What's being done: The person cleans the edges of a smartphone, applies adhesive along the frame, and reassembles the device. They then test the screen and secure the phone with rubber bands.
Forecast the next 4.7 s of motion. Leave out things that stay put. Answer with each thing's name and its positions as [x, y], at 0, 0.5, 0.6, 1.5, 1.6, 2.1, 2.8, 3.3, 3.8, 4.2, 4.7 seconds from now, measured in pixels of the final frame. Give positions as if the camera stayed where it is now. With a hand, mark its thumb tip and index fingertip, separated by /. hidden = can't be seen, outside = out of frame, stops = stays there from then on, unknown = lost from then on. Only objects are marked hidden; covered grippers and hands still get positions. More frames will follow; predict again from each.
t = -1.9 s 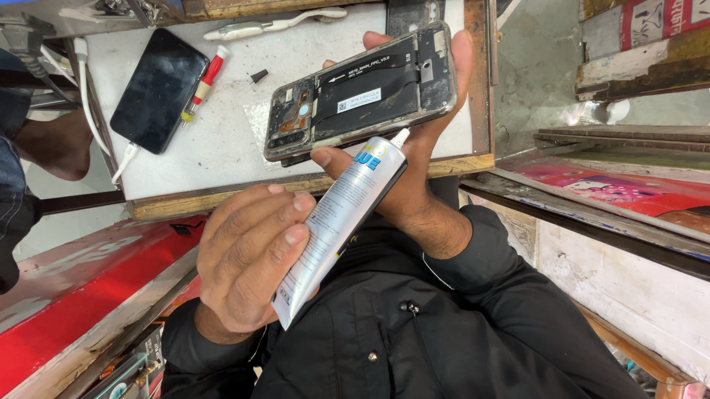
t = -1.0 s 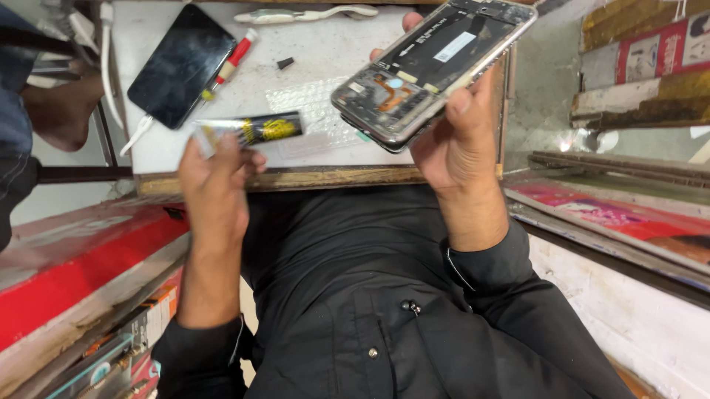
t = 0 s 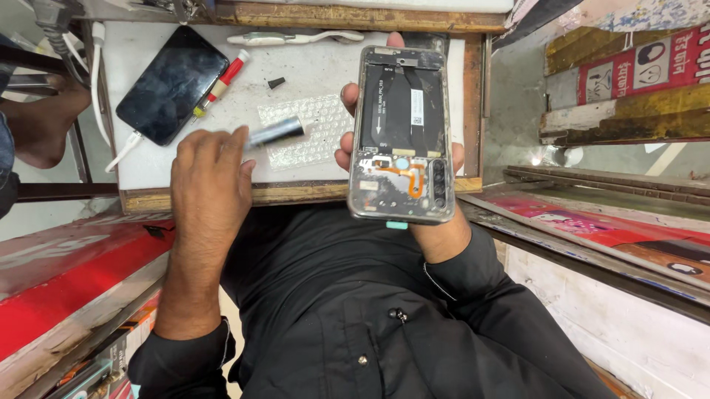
opened smartphone with replacement screen: [402, 133] [398, 129] [396, 127] [398, 131] [398, 131] [397, 130] [397, 131] [406, 134] [392, 198] [407, 240] [344, 132]
silver and black glue tube: [264, 135] [207, 249] [248, 298] [295, 290] [295, 289] [298, 289] [304, 292] [257, 138] stops
left hand: [253, 167]/[242, 132] [185, 273]/[179, 234] [226, 329]/[198, 285] [288, 318]/[250, 280] [294, 317]/[257, 279] [296, 321]/[267, 278] [298, 326]/[270, 286] [230, 133]/[227, 119] [299, 245]/[412, 216] [366, 278]/[438, 185] [377, 201]/[340, 120]
right hand: [459, 158]/[396, 35] [446, 157]/[418, 38] [441, 155]/[419, 33] [437, 166]/[424, 30] [436, 164]/[422, 32] [436, 165]/[422, 28] [436, 163]/[422, 30] [462, 165]/[413, 32] [437, 227]/[386, 65] [458, 275]/[407, 115] [377, 230]/[405, 101]

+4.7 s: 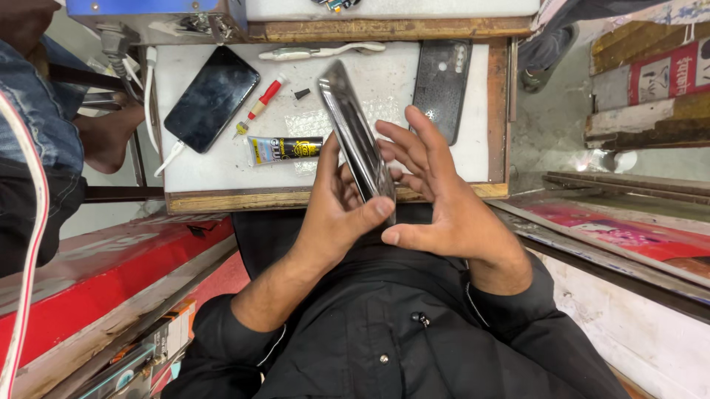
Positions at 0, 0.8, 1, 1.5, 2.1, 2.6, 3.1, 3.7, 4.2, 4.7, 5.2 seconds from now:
opened smartphone with replacement screen: [357, 140] [344, 94] [356, 94] [388, 95] [377, 104] [366, 118] [369, 128] [378, 128] [384, 127] stops
silver and black glue tube: [287, 149] [287, 149] [287, 149] [287, 149] [278, 162] [300, 190] [322, 194] [319, 198] [314, 200] [306, 202] [301, 205]
left hand: [387, 207]/[356, 128] [404, 138]/[357, 65] [412, 132]/[364, 63] [343, 164]/[332, 125] [270, 176]/[259, 152] [289, 210]/[279, 181] [315, 219]/[298, 187] [313, 218]/[296, 191] [308, 220]/[290, 195] [299, 223]/[281, 199] [295, 225]/[276, 202]
right hand: [388, 236]/[416, 108] [438, 163]/[451, 84] [433, 138]/[436, 84] [434, 124]/[453, 83] [386, 122]/[409, 79] [407, 116]/[421, 72] [418, 134]/[428, 91] [432, 136]/[440, 90] [439, 134]/[446, 88] stops

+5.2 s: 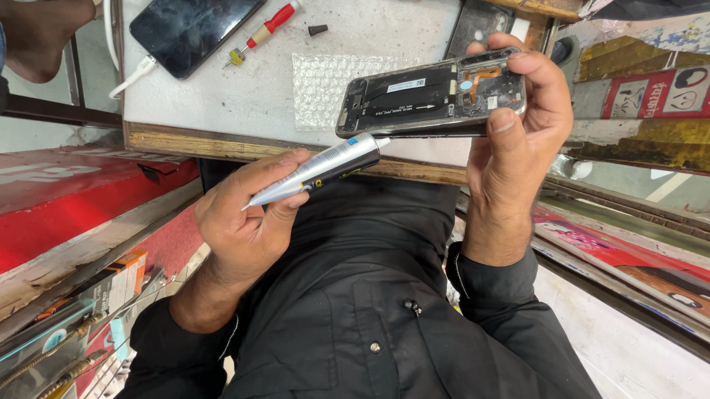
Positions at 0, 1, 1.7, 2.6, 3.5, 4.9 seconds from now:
opened smartphone with replacement screen: [430, 95] [433, 91] [433, 90] [417, 95] [404, 84] [420, 70]
silver and black glue tube: [315, 172] [296, 170] [277, 168] [260, 148] [240, 129] [343, 120]
left hand: [305, 194]/[286, 163] [287, 191]/[266, 161] [270, 188]/[248, 161] [243, 160]/[241, 137] [221, 145]/[226, 120] [342, 140]/[326, 108]
right hand: [504, 117]/[514, 64] [505, 111]/[519, 60] [507, 106]/[521, 59] [445, 94]/[470, 52] [370, 117]/[488, 44] [379, 114]/[444, 41]

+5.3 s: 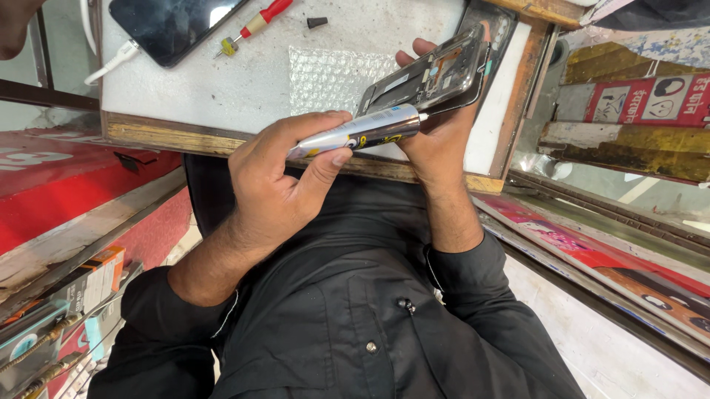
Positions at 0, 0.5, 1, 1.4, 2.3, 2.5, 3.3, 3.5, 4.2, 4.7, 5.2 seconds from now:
opened smartphone with replacement screen: [426, 75] [424, 78] [425, 80] [424, 81] [422, 83] [422, 83] [417, 98] [433, 106] [457, 108] stops
silver and black glue tube: [355, 133] [357, 134] [361, 133] [364, 134] [373, 137] [373, 137] [364, 162] [364, 195] [372, 227] [367, 226] [367, 220]
left hand: [350, 150]/[334, 118] [350, 151]/[336, 119] [352, 153]/[338, 120] [356, 154]/[342, 121] [361, 161]/[347, 126] [361, 162]/[346, 126] [354, 182]/[337, 144] [356, 213]/[336, 170] [373, 252]/[349, 215] [365, 247]/[343, 213] [369, 242]/[346, 210]
right hand: [380, 124]/[455, 48] [378, 117]/[459, 49] [373, 117]/[467, 46] [370, 116]/[470, 49] [363, 125]/[471, 49] [360, 126]/[471, 49] [372, 130]/[476, 50] [376, 134]/[493, 67] [388, 124]/[517, 89] stops

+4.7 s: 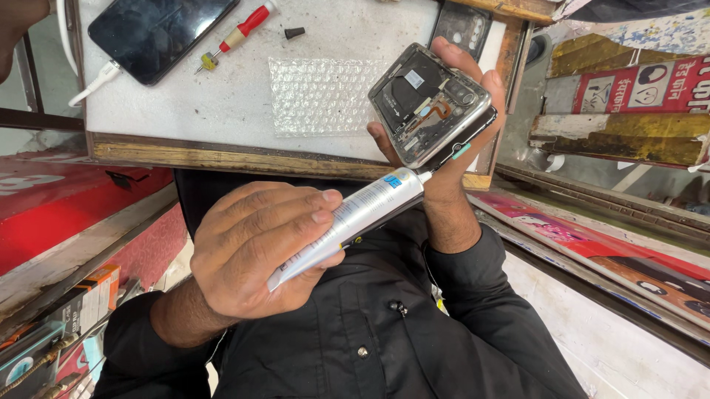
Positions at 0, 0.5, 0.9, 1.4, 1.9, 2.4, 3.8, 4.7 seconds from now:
opened smartphone with replacement screen: [432, 106] [431, 107] [434, 108] [434, 105] [432, 104] [424, 91] [483, 79] [467, 144]
silver and black glue tube: [348, 225] [349, 219] [348, 222] [349, 218] [347, 207] [248, 90] stops
left hand: [349, 246]/[322, 213] [352, 240]/[325, 209] [349, 243]/[324, 211] [349, 236]/[321, 205] [342, 227]/[317, 196] [232, 91]/[215, 64] [410, 156]/[370, 60] [411, 210]/[379, 112]
right hand: [367, 124]/[485, 81] [368, 124]/[488, 79] [373, 122]/[492, 74] [372, 123]/[492, 65] [370, 122]/[488, 64] [380, 140]/[461, 35] [441, 156]/[404, 62] [454, 205]/[572, 43]

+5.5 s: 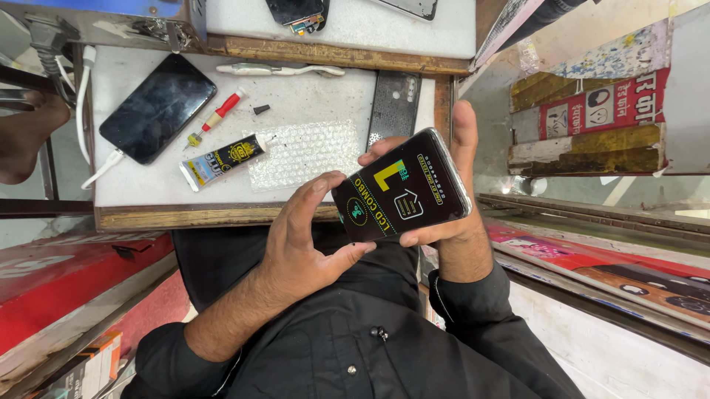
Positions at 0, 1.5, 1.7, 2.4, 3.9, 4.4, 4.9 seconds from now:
opened smartphone with replacement screen: [401, 188] [412, 223] [409, 224] [392, 231] [401, 251] [399, 250] [396, 245]
silver and black glue tube: [224, 161] [225, 147] [213, 175] [332, 298] [290, 265] [266, 254] [257, 243]
left hand: [371, 249]/[323, 183] [222, 173]/[209, 137] [213, 200]/[204, 172] [337, 322]/[312, 267] [288, 285]/[270, 235] [265, 275]/[242, 229] [255, 269]/[232, 222]
right hand: [398, 240]/[464, 100] [431, 274]/[429, 126] [431, 274]/[424, 127] [420, 288]/[395, 146] [413, 291]/[383, 162] [421, 294]/[393, 157] [415, 299]/[405, 154]

